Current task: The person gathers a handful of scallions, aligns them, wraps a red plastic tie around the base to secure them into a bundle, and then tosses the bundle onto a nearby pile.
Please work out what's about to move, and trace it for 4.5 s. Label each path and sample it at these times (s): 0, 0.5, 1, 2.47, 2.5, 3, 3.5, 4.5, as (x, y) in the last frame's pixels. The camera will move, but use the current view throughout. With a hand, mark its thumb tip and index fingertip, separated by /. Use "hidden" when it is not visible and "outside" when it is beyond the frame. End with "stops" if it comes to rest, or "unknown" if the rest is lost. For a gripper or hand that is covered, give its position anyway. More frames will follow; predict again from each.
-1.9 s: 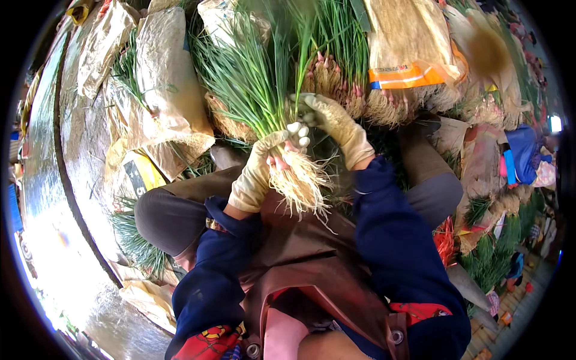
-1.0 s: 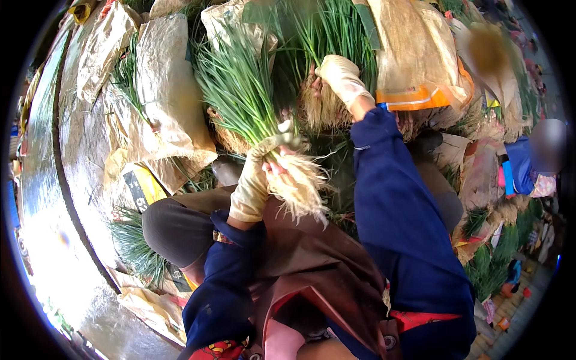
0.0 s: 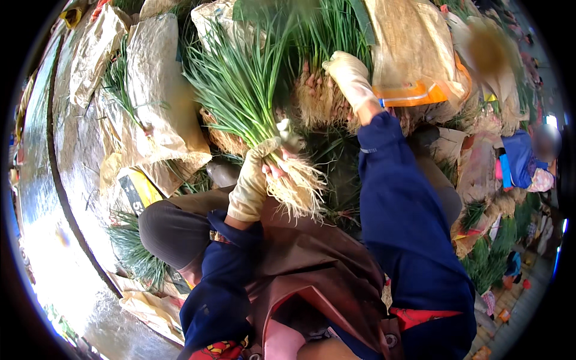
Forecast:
left hand: (273, 141)/(282, 131) (271, 140)/(289, 130) (271, 141)/(280, 141) (276, 147)/(283, 150) (276, 148)/(282, 150) (274, 138)/(284, 139) (277, 143)/(289, 143) (268, 146)/(280, 143)
right hand: (321, 63)/(330, 70) (284, 105)/(277, 109) (309, 119)/(311, 124) (286, 121)/(284, 127) (287, 121)/(285, 126) (309, 105)/(318, 101) (309, 138)/(300, 142) (293, 127)/(286, 127)

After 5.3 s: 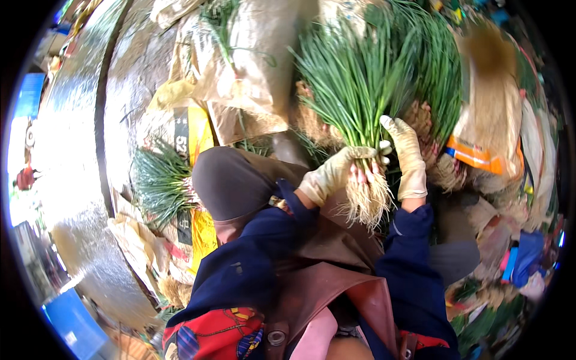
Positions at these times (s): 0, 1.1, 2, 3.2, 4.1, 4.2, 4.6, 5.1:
bunch of green scallions: (364, 137) (337, 119) (355, 127) (351, 129) (360, 141) (352, 139) (355, 136) (357, 146)
left hand: (372, 148)/(385, 151) (342, 131)/(364, 118) (358, 135)/(365, 148) (358, 140)/(367, 140) (368, 152)/(374, 151) (356, 150)/(367, 144) (360, 151)/(372, 141) (365, 156)/(374, 155)
right hand: (385, 117)/(382, 124) (367, 205)/(373, 201) (401, 109)/(422, 90) (415, 127)/(422, 133) (386, 137)/(381, 136) (381, 148)/(384, 147) (416, 133)/(420, 136) (396, 134)/(381, 140)

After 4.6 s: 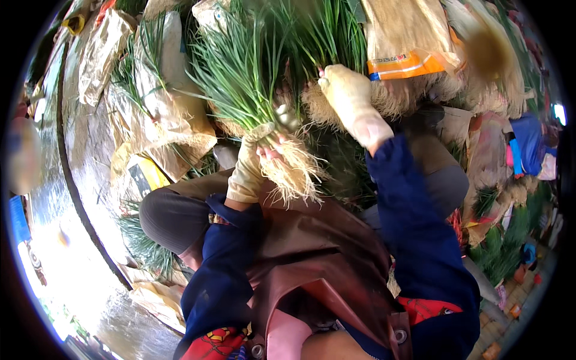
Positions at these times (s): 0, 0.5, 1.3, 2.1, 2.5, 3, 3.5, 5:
bunch of green scallions: (259, 115) (269, 122) (253, 132) (268, 134) (215, 146) (238, 99) (240, 109) (264, 118)
left hand: (267, 126)/(282, 111) (279, 128)/(292, 122) (262, 146)/(273, 137) (282, 147)/(291, 155) (205, 164)/(234, 136) (246, 108)/(268, 84) (251, 115)/(266, 97) (270, 124)/(278, 133)
right hand: (325, 80)/(333, 80) (298, 92)/(293, 106) (296, 127)/(307, 125) (290, 121)/(303, 118) (330, 165)/(341, 169) (307, 80)/(317, 82) (310, 112)/(303, 114) (286, 96)/(284, 99)

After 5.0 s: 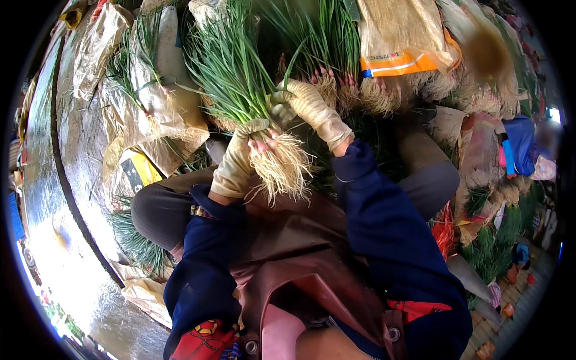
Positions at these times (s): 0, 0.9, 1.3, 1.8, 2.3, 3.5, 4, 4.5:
bunch of green scallions: (256, 112) (263, 115) (261, 117) (260, 118) (251, 111) (261, 119) (259, 125) (258, 126)
left hand: (261, 118)/(269, 127) (269, 124)/(285, 115) (267, 126)/(278, 130) (264, 130)/(280, 120) (253, 119)/(276, 101) (267, 128)/(280, 123) (263, 133)/(292, 123) (255, 132)/(280, 118)
right hand: (278, 91)/(276, 93) (295, 133)/(296, 131) (278, 99)/(279, 105) (301, 93)/(301, 103) (323, 85)/(330, 82) (293, 139)/(298, 127) (287, 100)/(285, 105) (292, 97)/(280, 110)

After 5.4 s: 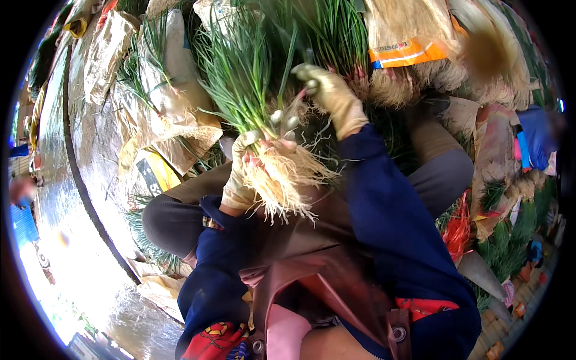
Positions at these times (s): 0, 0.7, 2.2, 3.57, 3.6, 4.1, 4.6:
bunch of green scallions: (256, 124) (265, 128) (255, 117) (257, 117) (257, 118) (264, 120) (273, 122)
left hand: (251, 131)/(278, 116) (264, 137)/(290, 135) (257, 128)/(282, 112) (258, 129)/(281, 117) (259, 129)/(281, 117) (263, 126)/(289, 116) (271, 129)/(301, 125)
right hand: (310, 67)/(302, 70) (294, 105)/(295, 111) (319, 83)/(326, 82) (337, 60)/(340, 62) (337, 60)/(336, 62) (354, 46)/(346, 44) (303, 92)/(295, 96)

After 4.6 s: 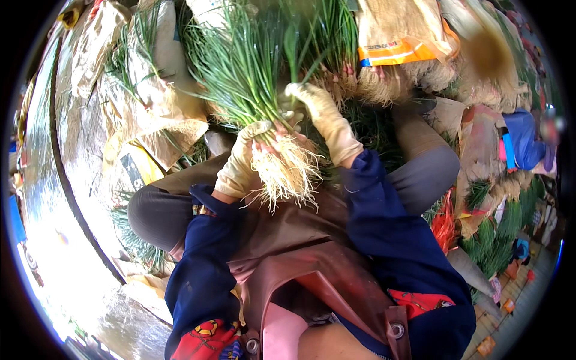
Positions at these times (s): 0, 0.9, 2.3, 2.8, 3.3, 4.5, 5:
bunch of green scallions: (265, 113) (264, 109) (257, 106) (272, 109) (274, 111) (273, 102) (258, 104)
left hand: (263, 121)/(292, 117) (265, 120)/(288, 122) (243, 118)/(279, 110) (266, 117)/(295, 104) (272, 120)/(293, 124) (274, 112)/(287, 113) (254, 112)/(285, 98)
right hand: (294, 86)/(287, 90) (311, 72)/(313, 73) (316, 105)/(318, 107) (326, 73)/(330, 71) (305, 90)/(300, 94) (292, 87)/(292, 86) (336, 83)/(336, 84)

